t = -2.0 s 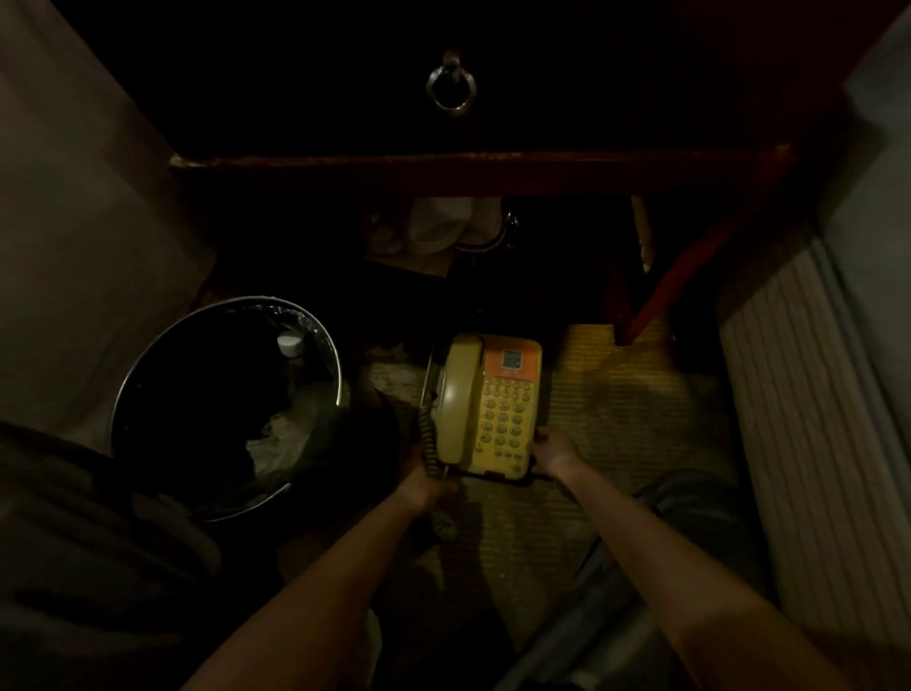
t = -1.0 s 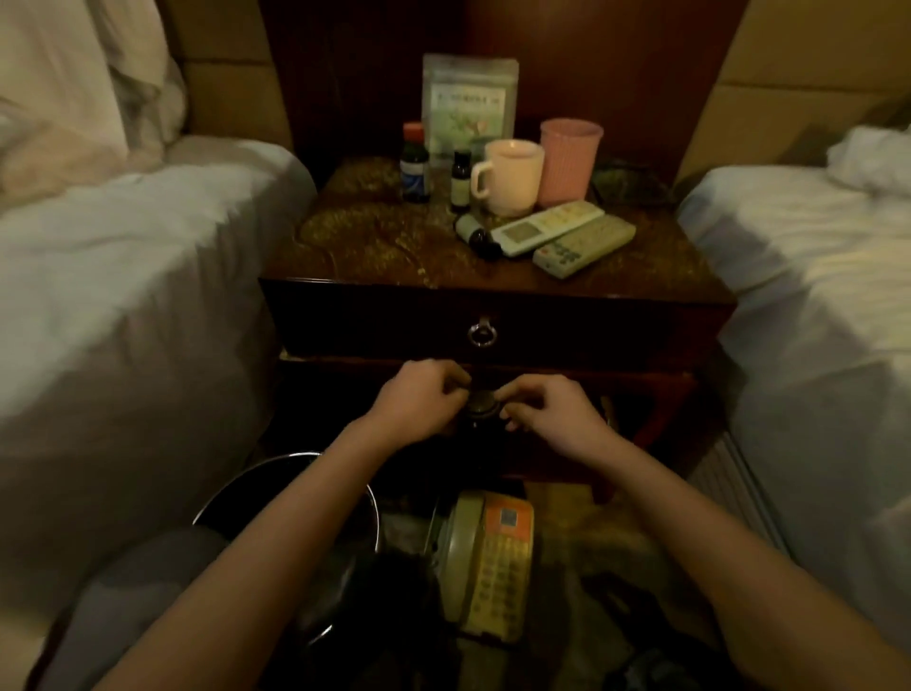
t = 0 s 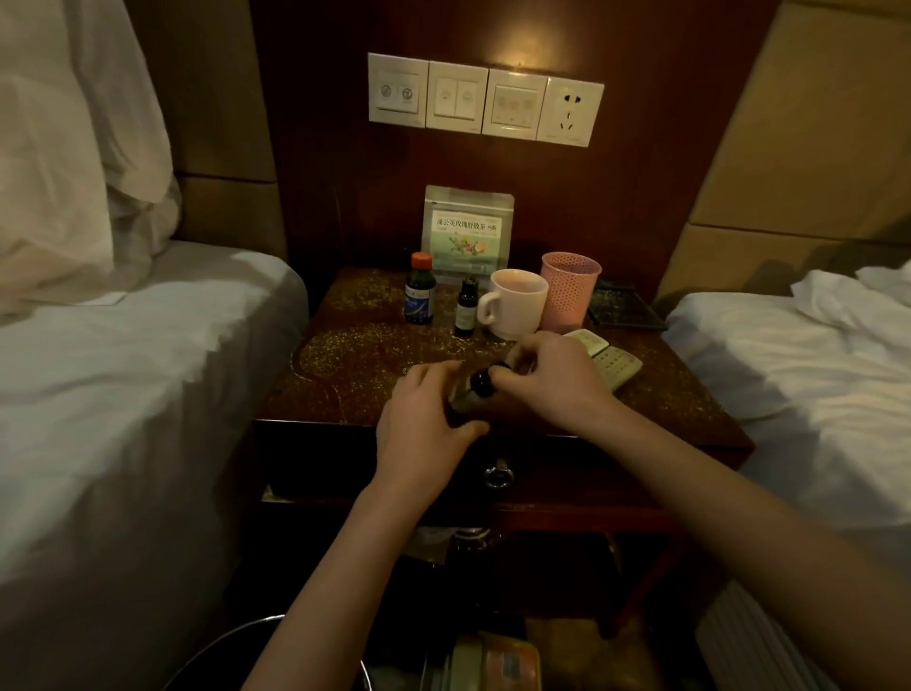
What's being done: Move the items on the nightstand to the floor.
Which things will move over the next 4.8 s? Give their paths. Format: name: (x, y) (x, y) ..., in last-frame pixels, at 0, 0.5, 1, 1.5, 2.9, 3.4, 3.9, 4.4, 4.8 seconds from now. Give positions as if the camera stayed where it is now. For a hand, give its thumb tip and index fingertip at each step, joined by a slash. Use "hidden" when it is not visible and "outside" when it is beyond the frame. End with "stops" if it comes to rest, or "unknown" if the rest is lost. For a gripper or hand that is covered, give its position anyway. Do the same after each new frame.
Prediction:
small dark bottle with black cap: (477, 386) (484, 406) (510, 484) (579, 576) outside outside outside stops
grey TV remote: (615, 368) (574, 395) (608, 428) (654, 680) hidden (603, 683) stops
left hand: (485, 416)/(460, 356) (506, 414)/(478, 381) (544, 502)/(520, 447) (596, 605)/(587, 542) outside/(577, 604) outside/(546, 690) outside/(585, 687) (565, 429)/(579, 422) (556, 393)/(506, 375)
right hand: (487, 369)/(509, 376) (584, 394)/(561, 373) (596, 468)/(576, 378) outside/(624, 627) outside outside outside/(681, 684) (662, 560)/(645, 533) (627, 392)/(615, 390)

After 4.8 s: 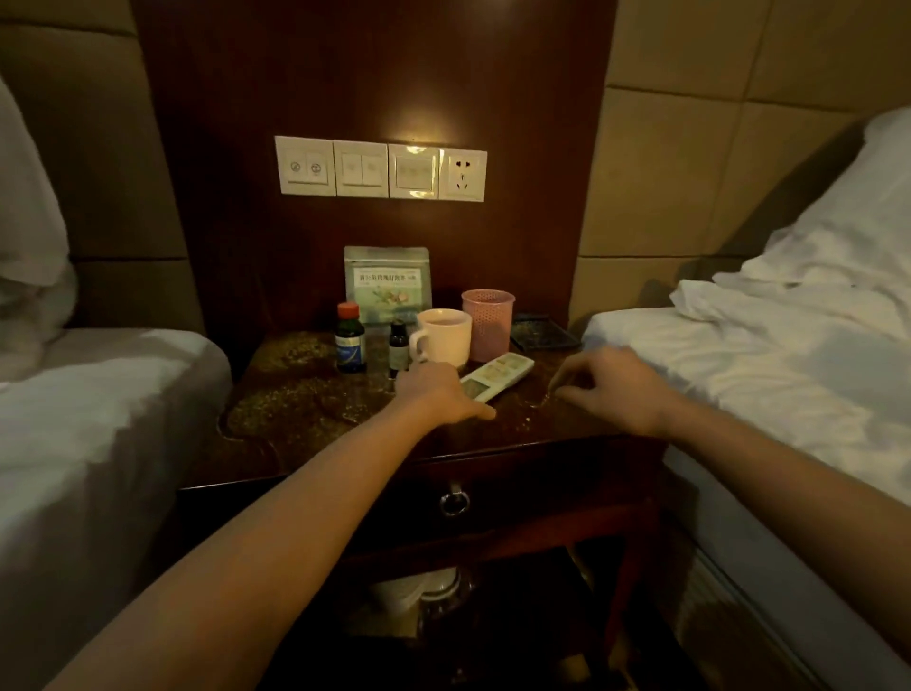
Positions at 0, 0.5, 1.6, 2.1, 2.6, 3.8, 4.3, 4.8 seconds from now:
white air-conditioner remote: (494, 378) (424, 379) (475, 441) (566, 658) outside outside outside outside
pale ribbed mug: (443, 338) (443, 338) (599, 434) outside outside outside stops
left hand: (496, 409)/(446, 402) (408, 370)/(384, 368) (448, 409)/(413, 386) (572, 596)/(551, 578) (530, 623)/(554, 654) outside outside (572, 530)/(588, 535)
right hand: (555, 389)/(545, 391) (493, 344)/(497, 346) (619, 430)/(625, 425) outside outside outside outside (611, 567)/(598, 570)

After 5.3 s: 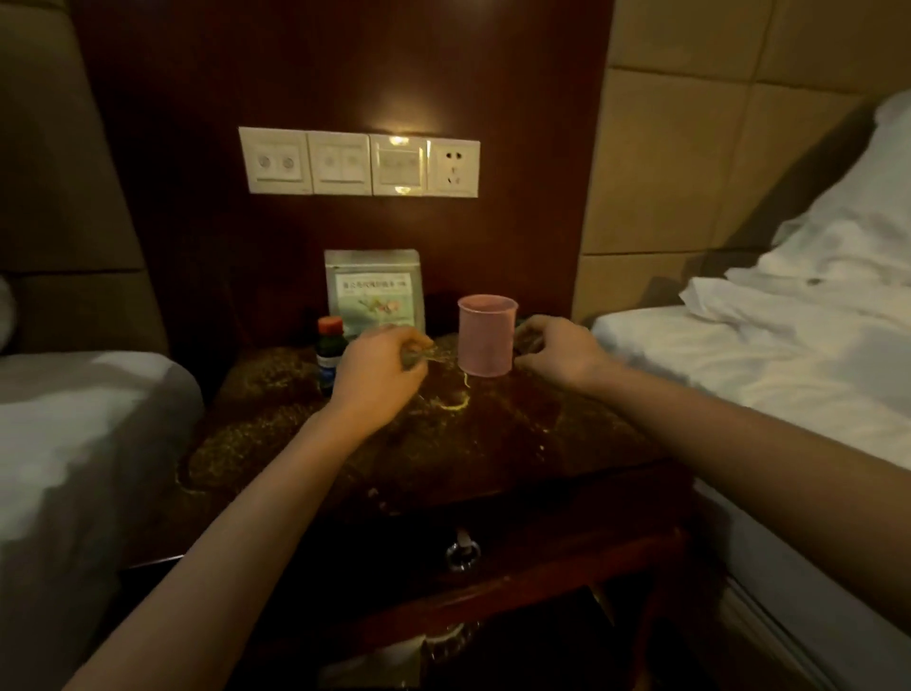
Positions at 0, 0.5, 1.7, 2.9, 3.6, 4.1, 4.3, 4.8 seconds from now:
pink perforated cup: (487, 335) (485, 329) (790, 647) outside stops
small dark bottle with pale label: (388, 367) (389, 369) (650, 583) outside outside outside outside outside
left hand: (423, 359)/(427, 337) (406, 365)/(381, 326) (684, 613)/(633, 548) outside outside outside outside (557, 568)/(576, 546)
right hand: (515, 354)/(510, 336) (490, 321)/(499, 307) (818, 638)/(863, 649) outside outside outside outside (655, 649)/(647, 656)

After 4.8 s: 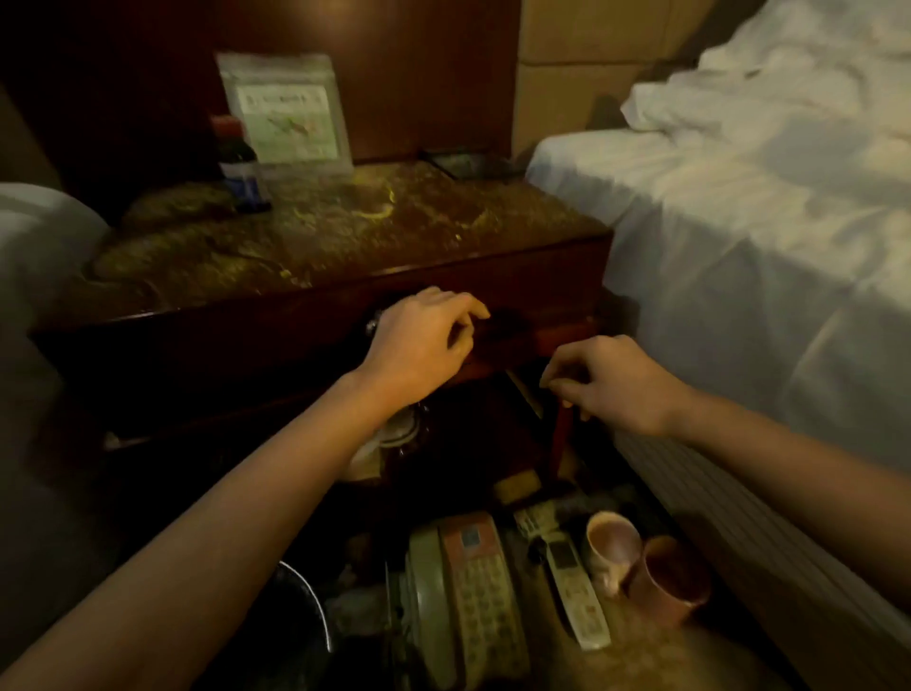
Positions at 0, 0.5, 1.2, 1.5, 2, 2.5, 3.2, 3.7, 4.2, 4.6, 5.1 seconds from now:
red-capped bottle with blue label: (241, 165) (241, 165) (239, 161) (239, 161) (244, 148) (428, 237) (587, 597) (581, 609) (633, 610) stops
tea pouch with green label: (286, 115) (286, 115) (286, 115) (281, 108) (322, 81) (602, 169) outside outside stops
left hand: (467, 329)/(485, 311) (257, 168)/(222, 120) (258, 147)/(238, 108) (261, 150)/(241, 111) (264, 154)/(253, 110) (458, 244)/(453, 173) (596, 605)/(600, 548) (588, 616)/(591, 569) (636, 616)/(641, 575) (622, 607)/(629, 574) (559, 332)/(566, 318)
right hand: (548, 380)/(540, 386) (384, 212)/(377, 223) (327, 130)/(337, 114) (318, 112)/(340, 114) (377, 87)/(385, 87) (697, 199)/(723, 203) outside outside outside outside (632, 369)/(619, 376)

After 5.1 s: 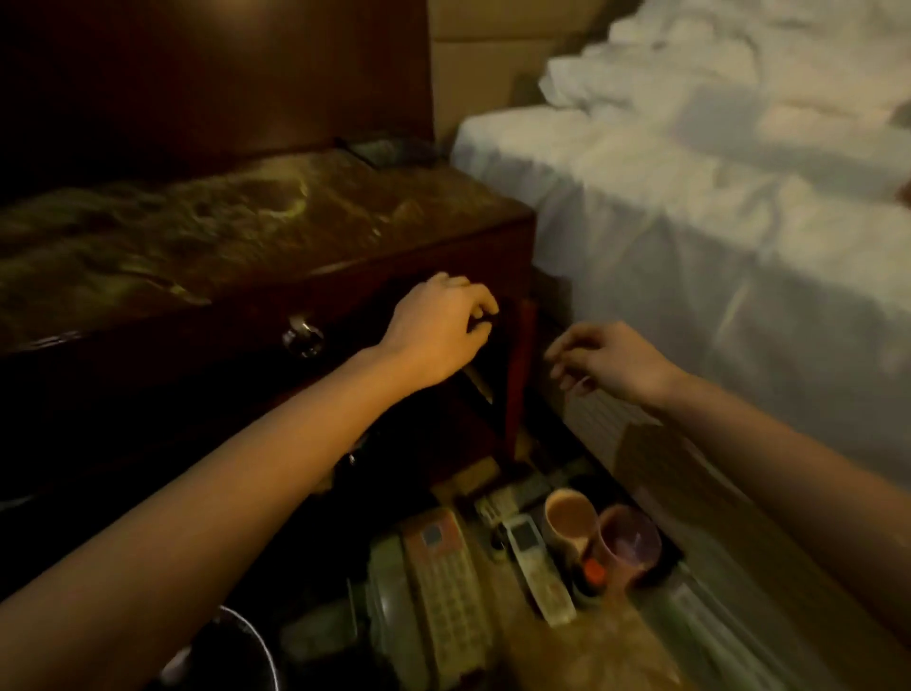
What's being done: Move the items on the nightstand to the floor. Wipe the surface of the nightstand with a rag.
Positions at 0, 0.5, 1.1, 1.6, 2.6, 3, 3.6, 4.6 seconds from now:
black notepad holder: (390, 150) (390, 150) (372, 134) (377, 119) (604, 507) (620, 665) (625, 673) (615, 652)
left hand: (489, 323)/(495, 306) (328, 124)/(332, 116) (304, 98)/(294, 79) (316, 95)/(304, 71) (509, 470)/(521, 462) (549, 643)/(548, 621) (581, 678)/(578, 628) outside/(328, 682)
right hand: (564, 351)/(551, 360) (399, 142)/(408, 141) (341, 148)/(410, 128) (363, 125)/(419, 97) (627, 604)/(649, 491) outside/(663, 650) outside/(661, 663) (363, 631)/(322, 627)

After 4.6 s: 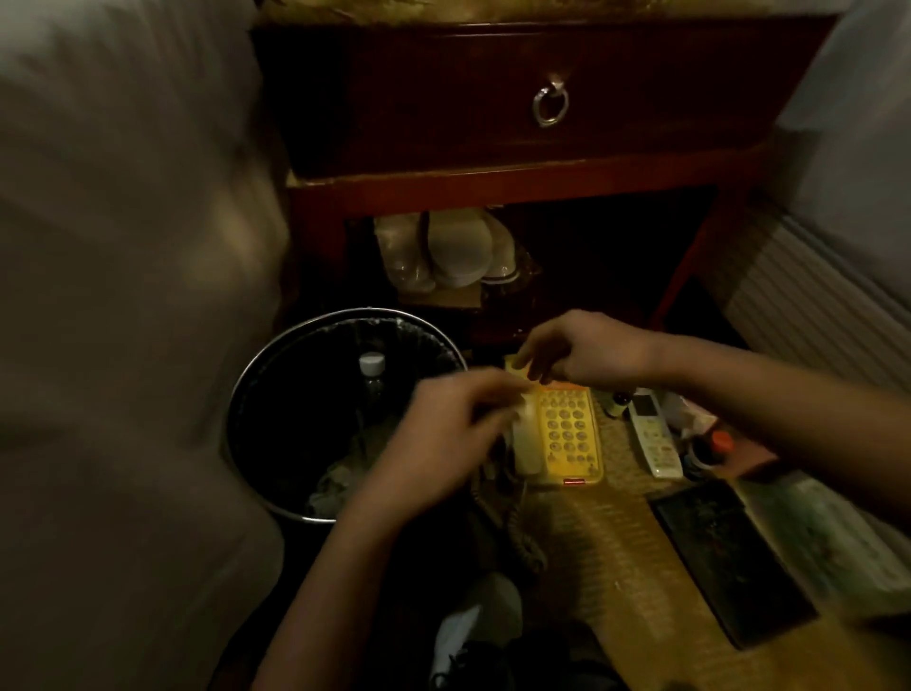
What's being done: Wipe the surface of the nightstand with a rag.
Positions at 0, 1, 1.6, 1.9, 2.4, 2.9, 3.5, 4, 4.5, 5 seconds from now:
dark green rag: hidden (573, 210) (711, 145) (779, 133) outside (793, 8) outside outside (744, 15) outside
left hand: (515, 411)/(533, 376) (572, 176)/(570, 209) (741, 55)/(754, 80) (848, 32)/(868, 54) (735, 14)/(742, 18) outside outside outside outside outside
right hand: (547, 372)/(509, 362) (616, 96)/(630, 117) outside outside/(880, 151) outside/(873, 99) outside/(798, 1) outside (635, 11)/outside outside (493, 2)/outside

